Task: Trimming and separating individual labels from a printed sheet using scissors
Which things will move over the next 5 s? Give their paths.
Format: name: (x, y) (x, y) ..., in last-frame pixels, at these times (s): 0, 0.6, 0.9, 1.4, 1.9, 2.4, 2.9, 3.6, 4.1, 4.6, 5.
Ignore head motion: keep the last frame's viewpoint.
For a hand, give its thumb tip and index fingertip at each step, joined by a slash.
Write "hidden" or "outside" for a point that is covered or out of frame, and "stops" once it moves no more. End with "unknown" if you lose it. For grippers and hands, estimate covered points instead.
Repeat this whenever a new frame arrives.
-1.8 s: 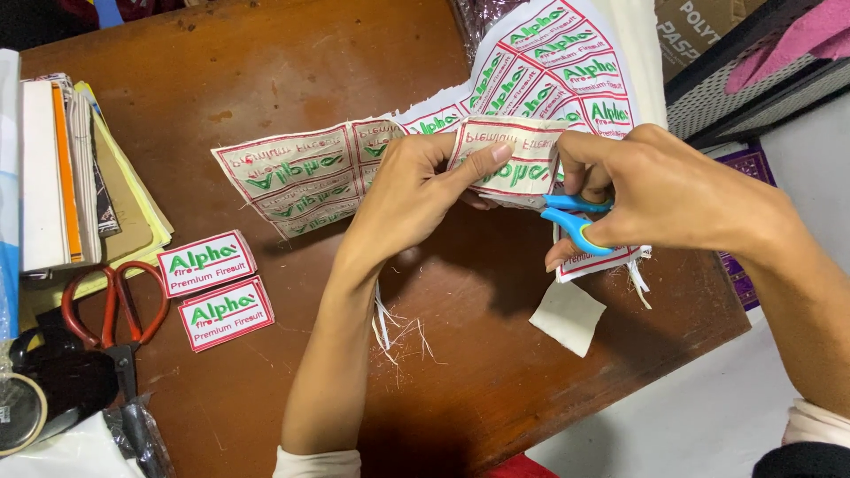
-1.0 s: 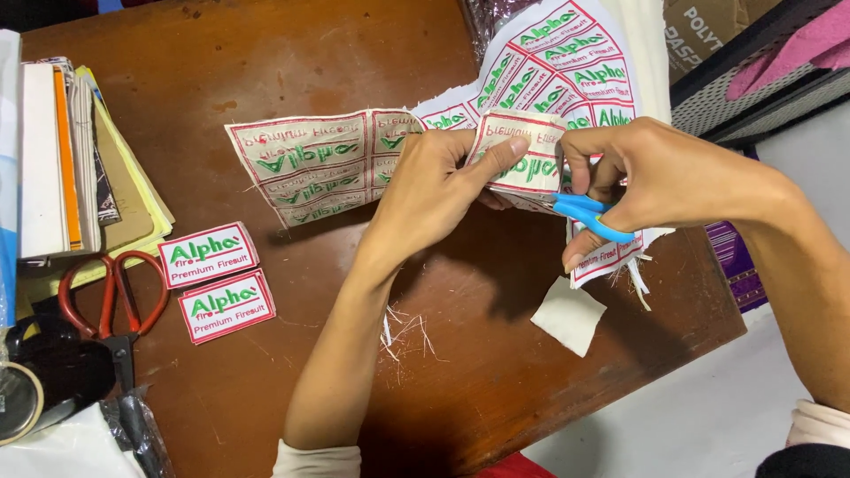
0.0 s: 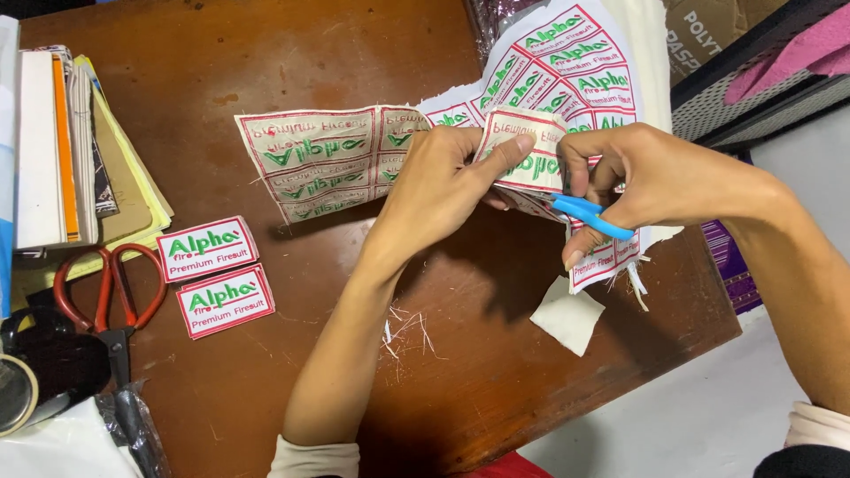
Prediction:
blue-handled scissors: (560, 204) (567, 199) (566, 200) (562, 200) (560, 197) (558, 197) (557, 197) (549, 197) stops
left hand: (532, 140)/(487, 192) (509, 134)/(461, 180) (507, 134)/(472, 181) (507, 134)/(468, 179) (507, 135)/(465, 179) (509, 135)/(468, 179) (507, 134)/(468, 180) (510, 136)/(471, 182) (513, 136)/(471, 183) (513, 139)/(485, 186) (513, 136)/(504, 185)
right hand: (564, 265)/(596, 206) (572, 257)/(597, 201) (567, 262)/(596, 203) (562, 260)/(596, 203) (559, 263)/(593, 196) (554, 261)/(595, 194) (555, 256)/(592, 194) (548, 256)/(585, 192) (545, 256)/(583, 193) stops

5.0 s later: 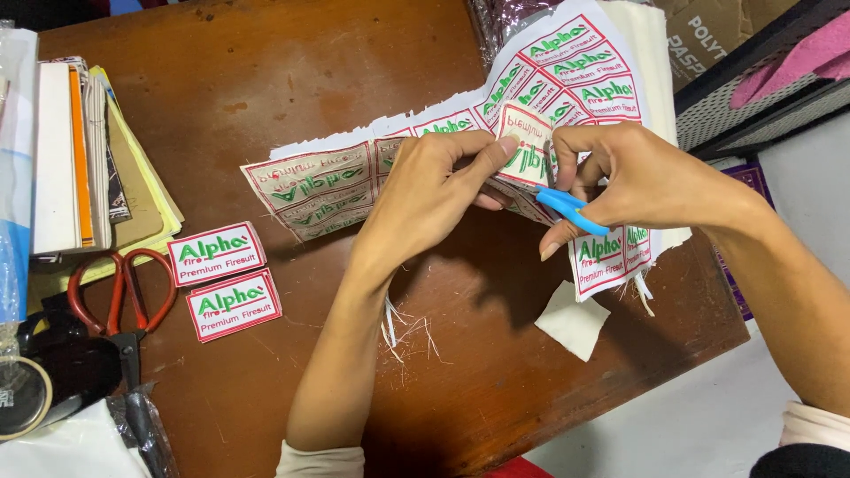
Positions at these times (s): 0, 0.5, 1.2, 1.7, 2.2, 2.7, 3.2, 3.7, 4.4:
blue-handled scissors: (546, 197) (544, 196) (537, 195) (580, 200) (586, 170) (685, 177) (660, 192) (589, 239) (545, 249)
white sheet of Alpha labels: (465, 119) (465, 118) (465, 119) (465, 115) (494, 133) (471, 124) (453, 112) (450, 123) (450, 123)
embroidered Alpha label: (523, 145) (527, 144) (525, 146) (524, 140) (541, 182) (636, 159) (619, 174) (528, 227) (469, 245)
left hand: (513, 140)/(505, 188) (515, 141)/(508, 184) (520, 143)/(516, 185) (511, 130)/(510, 171) (537, 175)/(528, 203) (502, 189)/(502, 181) (444, 188)/(452, 175) (521, 183)/(515, 189) (479, 233)/(460, 201)
right hand: (541, 255)/(580, 196) (540, 252)/(577, 194) (530, 256)/(569, 193) (576, 261)/(621, 199) (568, 208)/(557, 145) (626, 195)/(643, 191) (616, 191)/(619, 192) (558, 254)/(565, 224) (525, 278)/(540, 258)

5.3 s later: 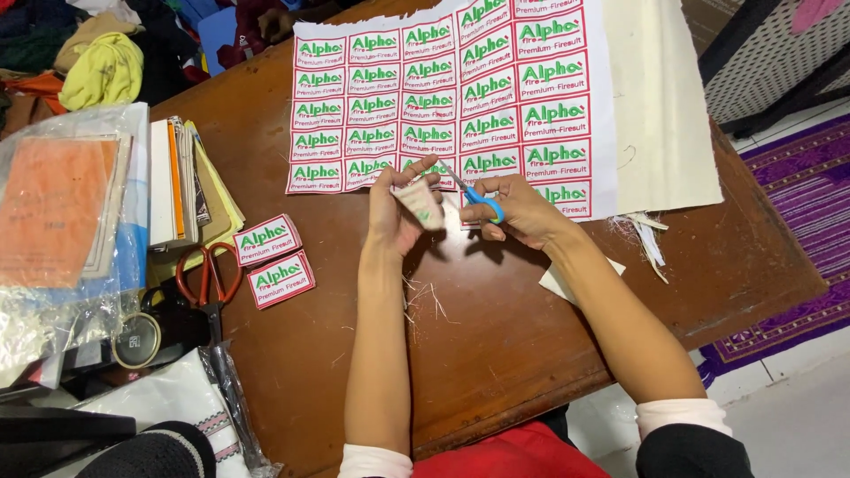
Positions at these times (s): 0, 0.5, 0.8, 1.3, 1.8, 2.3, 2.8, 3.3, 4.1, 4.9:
blue-handled scissors: (473, 195) (459, 184) (471, 150) (456, 209) (494, 222) (437, 237) (372, 272) (362, 294) (379, 279) (393, 259)
embroidered Alpha label: (420, 203) (414, 217) (398, 224) (380, 263) (359, 311) (333, 369) (340, 334) (319, 342) (334, 301) (333, 278)
left hand: (406, 177)/(434, 159) (405, 183)/(436, 174) (388, 192)/(421, 179) outside outside (352, 303)/(365, 290) (355, 268)/(350, 258) (227, 329)/(296, 315) (316, 277)/(334, 299) (334, 278)/(343, 285)
right hand: (460, 216)/(475, 212) (439, 196)/(453, 209) (443, 170)/(459, 170) (442, 254)/(468, 227) (481, 258)/(504, 242) (435, 257)/(450, 238) (373, 283)/(370, 257) (352, 329)/(352, 305) (361, 308)/(371, 273) (371, 284)/(388, 258)

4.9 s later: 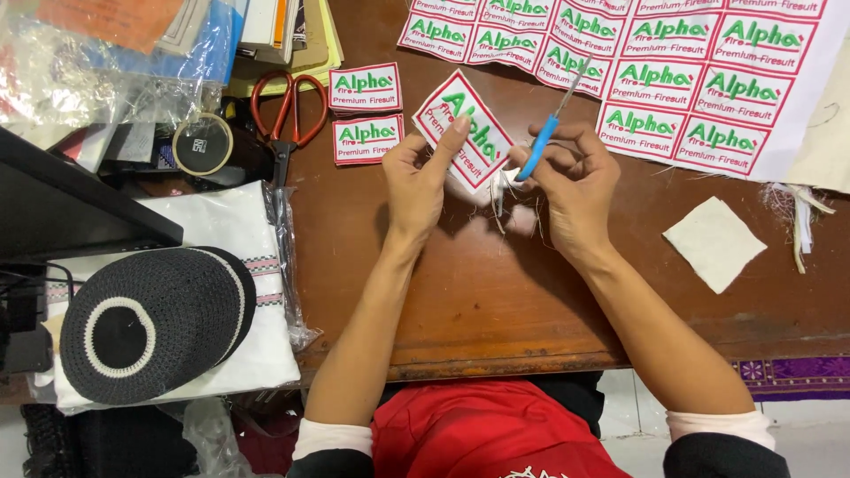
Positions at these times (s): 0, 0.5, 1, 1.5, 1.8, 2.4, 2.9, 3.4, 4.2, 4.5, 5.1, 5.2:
blue-handled scissors: (549, 127) (425, 370) (422, 335) (548, 129) (546, 160) (521, 203) (526, 208) stops
embroidered Alpha label: (464, 131) (472, 112) (472, 127) (474, 112) (462, 95) (456, 129) (468, 134) (467, 143) stops
left hand: (469, 130)/(468, 146) (464, 121)/(455, 149) (461, 134)/(455, 155) (469, 136)/(483, 119) (466, 156)/(479, 96) (479, 158)/(437, 114) (506, 175)/(473, 139) (505, 177)/(476, 160) (506, 181)/(489, 163) stops
right hand: (511, 150)/(538, 127) (475, 333)/(446, 326) (494, 299)/(472, 248) (521, 180)/(539, 140) (535, 192)/(539, 162) (511, 245)/(511, 208) (505, 250)/(509, 215) (502, 248)/(507, 220) (506, 253)/(508, 221) stops

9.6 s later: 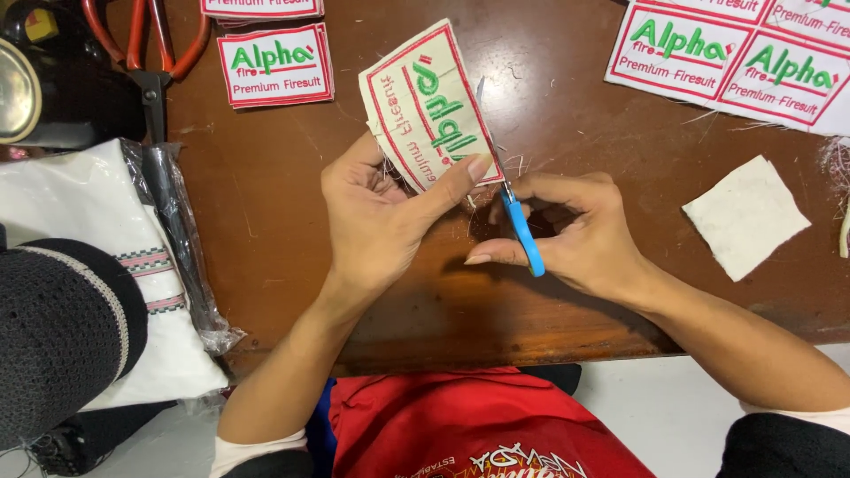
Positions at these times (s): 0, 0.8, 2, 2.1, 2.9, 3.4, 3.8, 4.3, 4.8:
left hand: (478, 166)/(458, 137) (475, 158)/(466, 155) (476, 158)/(471, 153) stops

